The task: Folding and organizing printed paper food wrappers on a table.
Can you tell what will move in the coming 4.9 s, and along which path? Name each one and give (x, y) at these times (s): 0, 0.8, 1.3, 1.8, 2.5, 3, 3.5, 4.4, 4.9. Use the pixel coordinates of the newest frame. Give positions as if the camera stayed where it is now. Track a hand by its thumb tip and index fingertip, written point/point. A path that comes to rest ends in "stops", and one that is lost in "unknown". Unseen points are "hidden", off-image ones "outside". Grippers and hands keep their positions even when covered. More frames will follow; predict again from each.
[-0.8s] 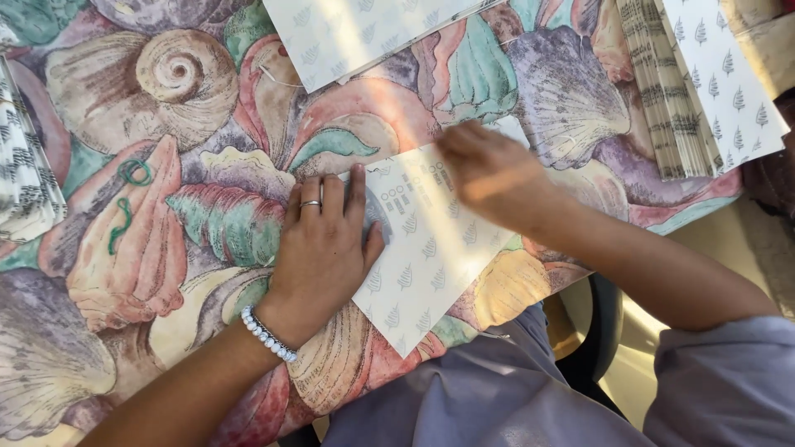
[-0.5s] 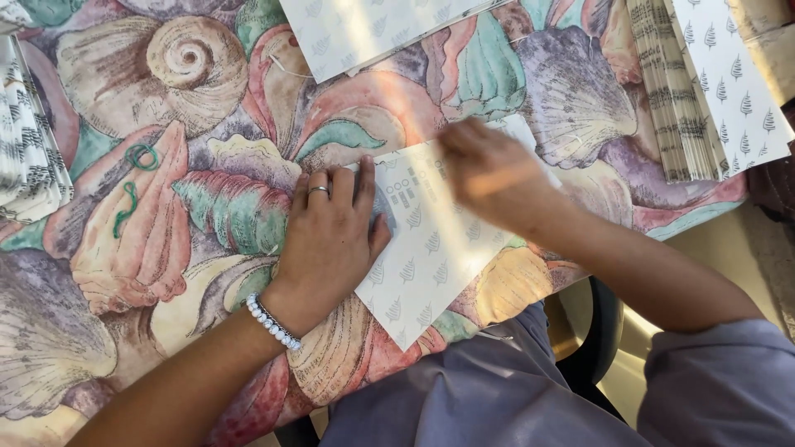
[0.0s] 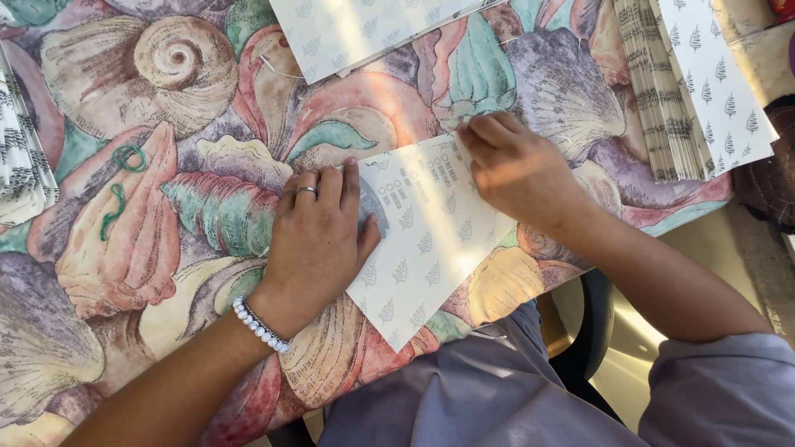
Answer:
white leaf-printed paper wrapper: (422, 223) (423, 226) (422, 230) (424, 229) (421, 228) (437, 225) (434, 222) (462, 74) (471, 186)
left hand: (374, 218)/(350, 165) (376, 217)/(347, 169) (372, 220)/(347, 169) (372, 217)/(342, 171) (373, 217)/(361, 159) (353, 216)/(326, 167) (433, 166)/(422, 136) (398, 106)/(392, 79) (337, 167)/(338, 148)
right hand: (469, 145)/(468, 151) (454, 154)/(455, 156) (396, 178)/(405, 183) (402, 173)/(399, 174) (431, 160)/(413, 158) (504, 143)/(478, 134) (503, 141)/(481, 136) (514, 94)/(516, 70) (469, 132)/(450, 117)

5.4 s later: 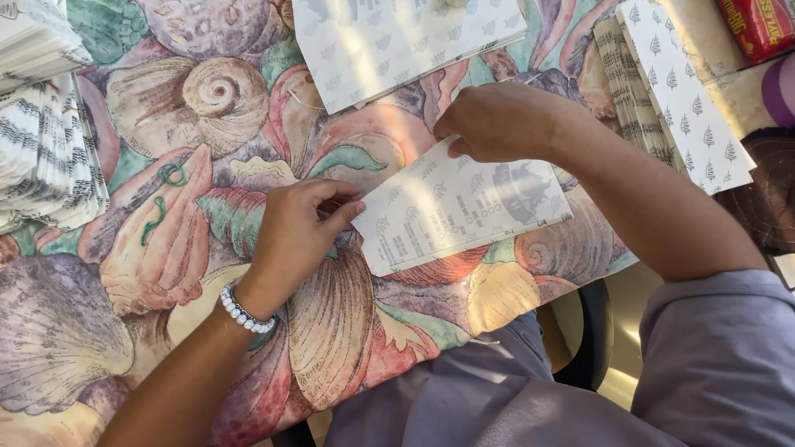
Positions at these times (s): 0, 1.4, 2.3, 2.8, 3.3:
left hand: (362, 205)/(359, 191) (370, 246)/(379, 242) (388, 268)/(387, 259) (378, 268)/(384, 265) (379, 274)/(397, 254)
right hand: (452, 152)/(442, 141) (440, 258)/(429, 256) (431, 255)/(430, 247) (474, 242)/(462, 237) (509, 228)/(495, 227)

